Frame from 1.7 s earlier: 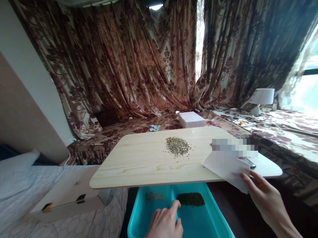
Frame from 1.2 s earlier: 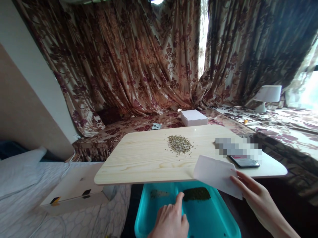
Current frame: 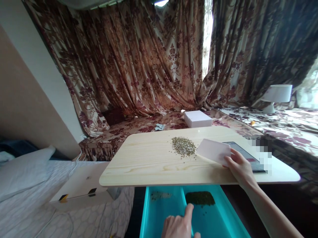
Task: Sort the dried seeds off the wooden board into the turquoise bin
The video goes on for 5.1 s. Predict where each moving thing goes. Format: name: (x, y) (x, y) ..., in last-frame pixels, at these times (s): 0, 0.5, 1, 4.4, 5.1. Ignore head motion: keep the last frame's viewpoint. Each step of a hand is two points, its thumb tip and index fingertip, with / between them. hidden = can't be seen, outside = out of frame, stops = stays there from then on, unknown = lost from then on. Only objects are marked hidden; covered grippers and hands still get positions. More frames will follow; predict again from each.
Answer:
white paper card: (214, 151) (214, 151) (214, 151) (211, 157) (207, 152)
turquoise two-compartment bin: (187, 213) (187, 213) (187, 213) (195, 211) (193, 208)
left hand: (195, 234)/(190, 204) (193, 231)/(187, 201) (136, 170)/(139, 171) (153, 193)/(153, 194) (147, 158)/(150, 158)
right hand: (223, 155)/(224, 147) (223, 154)/(224, 149) (224, 155)/(224, 149) (231, 183)/(236, 193) (211, 158)/(215, 148)

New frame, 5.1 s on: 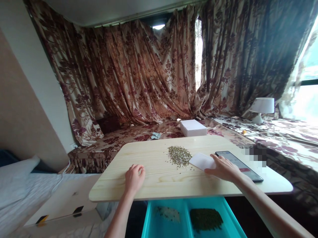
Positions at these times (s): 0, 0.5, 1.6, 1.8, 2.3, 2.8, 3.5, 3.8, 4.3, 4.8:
white paper card: (203, 162) (207, 164) (210, 164) (208, 161) (206, 162) (211, 166) (207, 165) (205, 166) (207, 172) (207, 164)
right hand: (207, 168)/(210, 157) (214, 159)/(213, 151) (216, 159)/(219, 157) (214, 157)/(217, 156) (212, 157)/(214, 156) (220, 160)/(221, 160) (217, 160)/(215, 158) (214, 160)/(214, 159) (216, 165)/(215, 164) (216, 158)/(216, 158)

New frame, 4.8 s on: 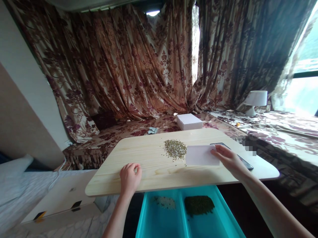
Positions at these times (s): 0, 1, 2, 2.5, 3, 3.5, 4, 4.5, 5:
white paper card: (202, 155) (203, 172) (184, 157) (197, 168) (189, 173) (181, 165) (170, 159) (162, 170) (178, 179)
right hand: (211, 150)/(210, 149) (210, 159)/(208, 158) (190, 152)/(192, 152) (206, 169)/(206, 165) (195, 176)/(190, 169) (190, 166)/(184, 161) (179, 156)/(175, 155) (174, 161)/(168, 160) (188, 166)/(182, 167)

